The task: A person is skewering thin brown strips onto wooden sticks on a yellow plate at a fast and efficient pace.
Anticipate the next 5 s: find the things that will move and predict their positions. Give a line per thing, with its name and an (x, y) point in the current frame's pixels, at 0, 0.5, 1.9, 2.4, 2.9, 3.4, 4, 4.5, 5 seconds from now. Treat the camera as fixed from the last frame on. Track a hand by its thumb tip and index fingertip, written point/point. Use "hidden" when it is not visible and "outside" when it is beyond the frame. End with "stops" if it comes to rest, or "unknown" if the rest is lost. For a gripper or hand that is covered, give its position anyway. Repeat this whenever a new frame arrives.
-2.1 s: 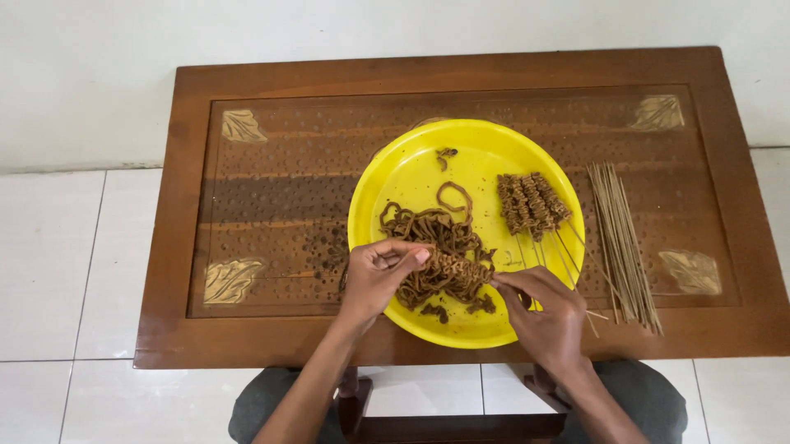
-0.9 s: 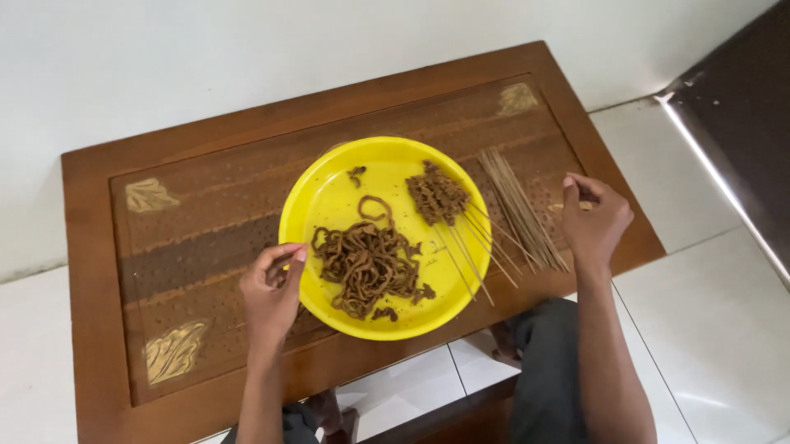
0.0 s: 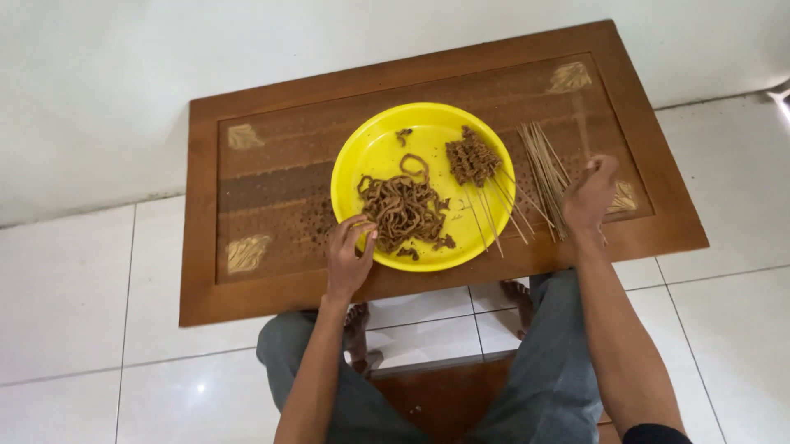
thin wooden stick: (585, 158) (614, 175) (527, 206) (519, 206) (529, 203) (515, 211) (514, 210) (513, 211) (503, 221)
long thin brown strip: hidden hidden (389, 251) (391, 219) hidden hidden hidden (385, 275) (384, 253)
left hand: (373, 230)/(374, 225) (362, 216)/(365, 209) (364, 251)/(364, 241) (372, 175)/(369, 148) (390, 240)/(399, 220) (391, 247)/(385, 243) (371, 245)/(367, 230) (393, 289)/(393, 281) (375, 231)/(385, 233)
right hand: (594, 168)/(595, 166) (608, 193)/(610, 173) (531, 214)/(518, 200) (529, 219)/(516, 205) (540, 213)/(523, 203) (521, 214)/(506, 203) (523, 215)/(506, 202) (520, 215)/(503, 203) (509, 223)/(492, 212)

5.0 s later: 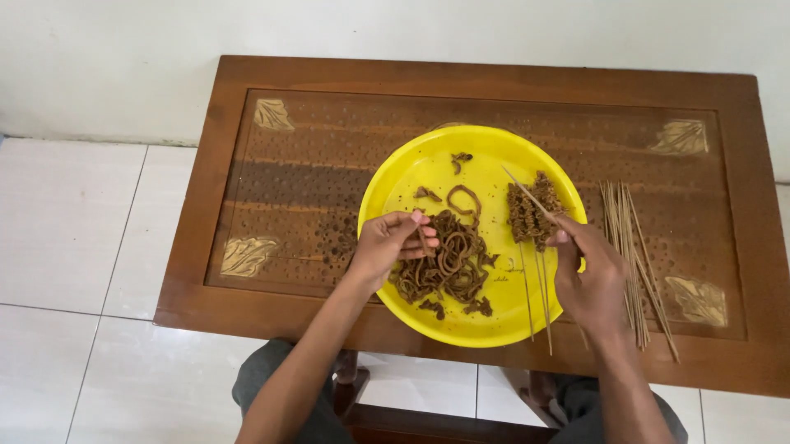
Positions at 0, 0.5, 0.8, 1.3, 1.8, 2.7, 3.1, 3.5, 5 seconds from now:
thin wooden stick: (559, 227) (523, 247) (502, 259) (497, 261) (502, 263) (498, 265) (499, 267) (512, 265) (520, 282)
long thin brown strip: (422, 239) (416, 238) (411, 236) (413, 236) (420, 237) (416, 236) (420, 239) (443, 237) (454, 280)
left hand: (418, 214)/(427, 219) (425, 216)/(431, 226) (419, 213)/(421, 211) (419, 216)/(425, 214) (420, 223)/(426, 220) (421, 219)/(424, 209) (425, 225)/(429, 212) (418, 219)/(425, 201) (451, 292)/(466, 288)
right hand: (565, 230)/(549, 215) (523, 251)/(508, 234) (502, 267)/(485, 247) (497, 273)/(483, 252) (501, 274)/(484, 249) (498, 280)/(483, 253) (494, 280)/(481, 251) (505, 269)/(490, 249) (502, 285)/(485, 273)

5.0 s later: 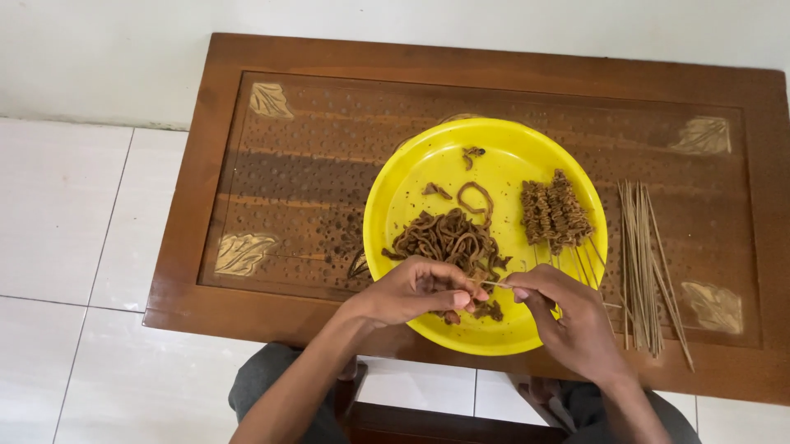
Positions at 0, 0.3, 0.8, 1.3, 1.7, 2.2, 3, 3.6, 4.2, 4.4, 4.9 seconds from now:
thin wooden stick: (541, 292) (541, 289) (567, 287) (566, 288) (557, 298) (551, 300) (549, 290) (572, 281) (566, 302) (568, 300) (569, 285)
long thin brown strip: (470, 289) (467, 286) (459, 275) (459, 269) (455, 261) (461, 261) (469, 265) (459, 276) (455, 262) (464, 264) (460, 266)
left hand: (468, 303)/(482, 297) (468, 289)/(474, 302) (462, 277)/(466, 278) (446, 269)/(457, 267) (454, 263)/(447, 268) (454, 270)/(457, 263) (470, 275)/(471, 276) (455, 272)/(463, 270) (455, 266)/(449, 263) (451, 271)/(463, 260) (442, 259)/(445, 263)
right hand: (520, 294)/(503, 282) (521, 295)/(503, 281) (531, 297)/(515, 278) (533, 290)/(514, 271) (525, 286)/(503, 270) (517, 286)/(504, 268) (518, 283)/(503, 265) (534, 282)/(513, 274) (531, 284)/(501, 270) (530, 283)/(504, 268) (533, 280)/(508, 269)

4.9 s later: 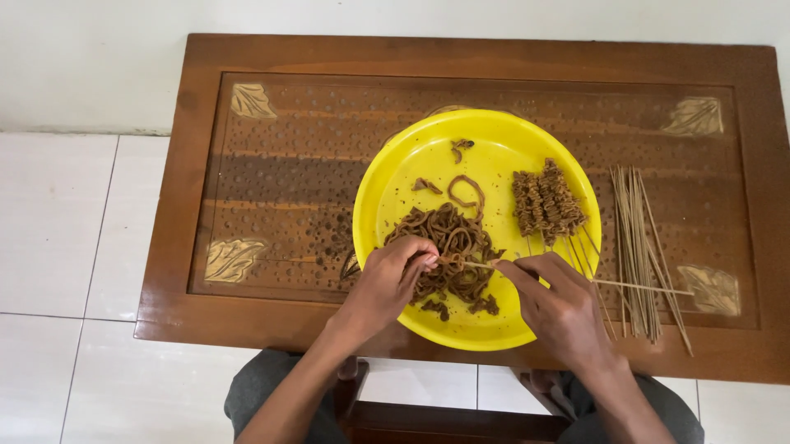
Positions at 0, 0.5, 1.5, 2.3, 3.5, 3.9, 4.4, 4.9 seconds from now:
thin wooden stick: (562, 276) (548, 278) (570, 280) (546, 298) (545, 286) (536, 290) (540, 289) (549, 285)
long thin brown strip: (451, 263) (453, 279) (449, 262) (454, 255) (450, 285) stops
left hand: (431, 257)/(435, 260) (445, 273)/(441, 280) (448, 278)/(448, 267) (438, 260)/(445, 249) (439, 292)/(439, 284) (435, 297)/(444, 288) (441, 285)/(440, 298) (444, 274)/(433, 291)
right hand: (525, 273)/(499, 263) (506, 285)/(495, 271) (531, 272)/(508, 262) (503, 280)/(493, 263) (508, 295)/(489, 277) stops

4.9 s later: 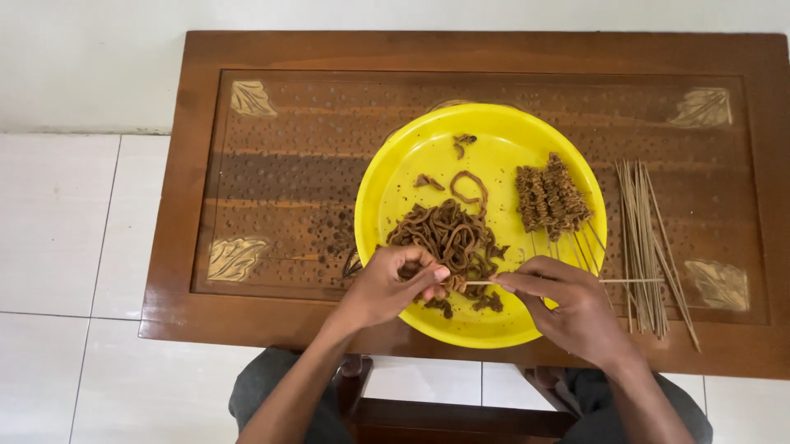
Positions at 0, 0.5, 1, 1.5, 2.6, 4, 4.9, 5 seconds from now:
thin wooden stick: (553, 281) (558, 280) (563, 281) (559, 287) (549, 296) (546, 297) (558, 285) (556, 284)
long thin brown strip: (456, 284) (456, 259) (457, 255) (459, 250) (455, 257) (457, 253) (459, 268) (457, 271)
left hand: (447, 272)/(435, 289) (446, 266)/(443, 257) (445, 262)/(444, 252) (433, 256)/(447, 252) (444, 260)/(443, 254) (437, 256)/(447, 246) (444, 272)/(440, 259) (443, 275)/(440, 265)
right hand: (515, 296)/(495, 275) (517, 276)/(501, 260) (522, 274)/(501, 260) (522, 274)/(499, 261) (506, 282)/(492, 262) (505, 282)/(496, 260) (512, 286)/(498, 270) (512, 287)/(497, 270)

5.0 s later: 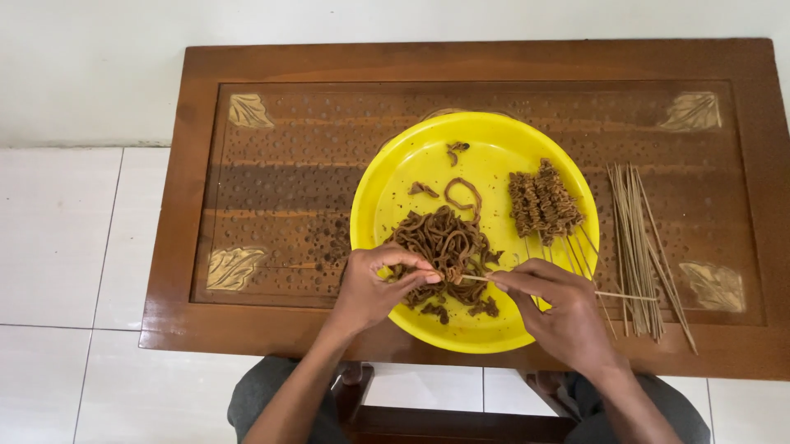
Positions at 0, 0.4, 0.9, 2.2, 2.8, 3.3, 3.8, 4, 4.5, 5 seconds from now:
thin wooden stick: (548, 287) (543, 289) (541, 288) (550, 291) (548, 296) (545, 297) (541, 296) (543, 297) (533, 279) (555, 271)
long thin brown strip: (451, 276) (454, 293) (454, 300) (451, 260) (451, 257) (453, 258) (447, 267) (452, 270) (477, 266) (494, 253)
left hand: (436, 280)/(433, 270) (435, 295)/(445, 292) (446, 294)/(436, 296) (435, 262)/(434, 254) (441, 270)/(438, 256) (433, 257)/(439, 258) (438, 264)/(432, 264) (443, 270)/(437, 267) (472, 309)/(475, 286) (454, 328)/(452, 320)
right hand: (505, 291)/(489, 274) (510, 299)/(490, 284) (508, 301)/(484, 288) (509, 281)/(489, 268) (510, 282)/(488, 268) (498, 284)/(488, 266) (493, 288)/(481, 270) (495, 287)/(478, 275) (505, 278)/(496, 263) (527, 262)/(523, 248)

